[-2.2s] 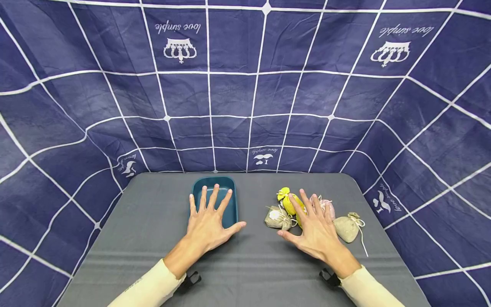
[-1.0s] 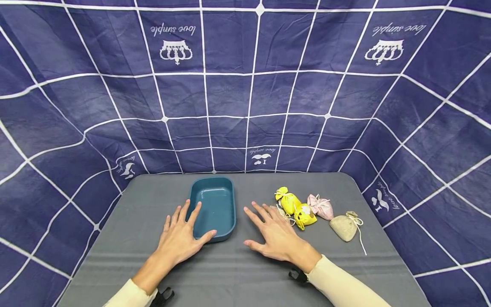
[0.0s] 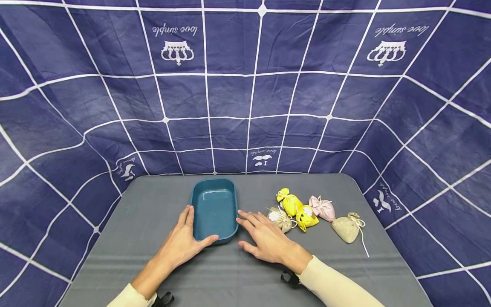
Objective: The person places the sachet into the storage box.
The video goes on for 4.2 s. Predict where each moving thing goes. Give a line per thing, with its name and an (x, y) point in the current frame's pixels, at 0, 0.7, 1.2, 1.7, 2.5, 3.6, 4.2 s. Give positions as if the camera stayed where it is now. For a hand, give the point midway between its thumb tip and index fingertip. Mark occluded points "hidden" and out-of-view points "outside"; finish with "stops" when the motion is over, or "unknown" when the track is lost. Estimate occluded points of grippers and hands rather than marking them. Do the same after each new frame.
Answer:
teal storage box: (214, 211) (223, 213) (232, 213) (241, 213) (247, 212) stops
left hand: (199, 223) (207, 225) (217, 225) (225, 226) (232, 226) stops
right hand: (234, 235) (242, 239) (254, 238) (262, 237) (267, 235) (272, 224) (272, 221)

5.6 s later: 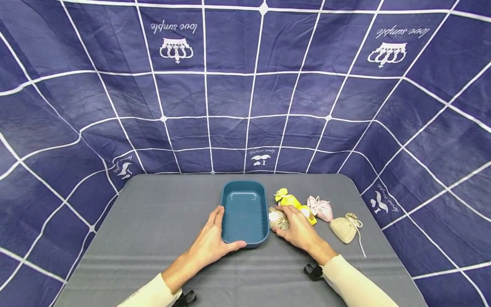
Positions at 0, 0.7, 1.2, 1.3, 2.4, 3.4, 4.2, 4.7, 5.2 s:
beige drawstring sachet: (278, 219) (279, 216) (282, 210) (282, 209) (267, 193) (249, 184) (239, 189) (232, 194) (233, 196)
right hand: (273, 220) (276, 216) (279, 209) (280, 207) (264, 190) (247, 182) (234, 186) (227, 190) (232, 189)

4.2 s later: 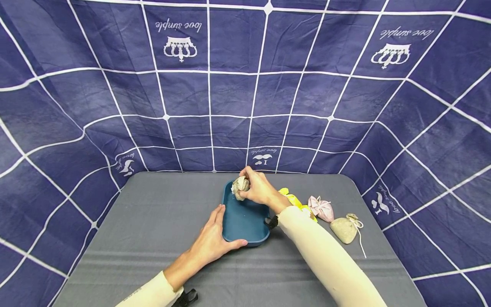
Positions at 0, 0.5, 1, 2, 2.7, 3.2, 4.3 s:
beige drawstring sachet: (241, 188) (234, 193) stops
right hand: (236, 185) (228, 188) (234, 187) (262, 190) (279, 195) (280, 200) (282, 205)

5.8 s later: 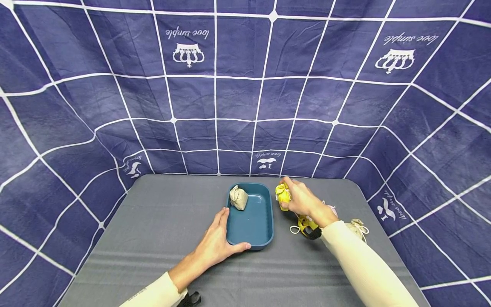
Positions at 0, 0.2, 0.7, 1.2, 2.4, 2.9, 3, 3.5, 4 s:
yellow drawstring sachet: (283, 194) (281, 193) (273, 189) (263, 188) (253, 192) (252, 198) stops
right hand: (279, 195) (277, 193) (268, 189) (257, 189) (247, 193) (245, 195) (246, 195) (249, 194) (256, 195)

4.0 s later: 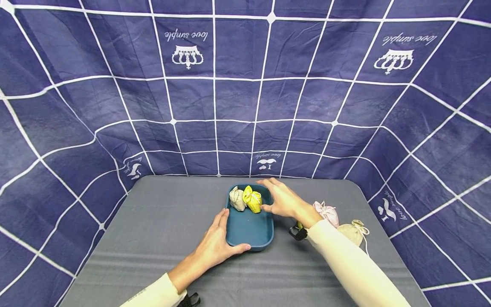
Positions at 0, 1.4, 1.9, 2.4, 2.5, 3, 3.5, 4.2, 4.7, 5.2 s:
right hand: (256, 196) (285, 214) (298, 227) (302, 231) (303, 230) (303, 227) (297, 228) (298, 229) (295, 227) (292, 225)

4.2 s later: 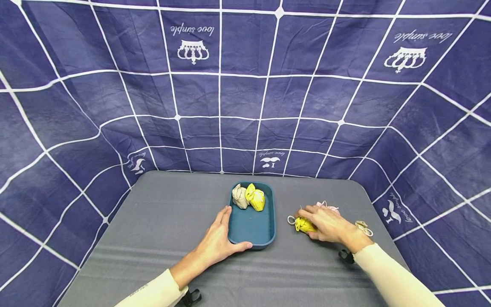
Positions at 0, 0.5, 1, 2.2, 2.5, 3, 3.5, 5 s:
yellow drawstring sachet: (305, 224) (303, 222) (300, 221) (291, 209) (284, 206) (272, 203) (261, 202) (239, 211)
right hand: (301, 229) (298, 227) (295, 225) (284, 212) (278, 208) (266, 204) (255, 202) (233, 208)

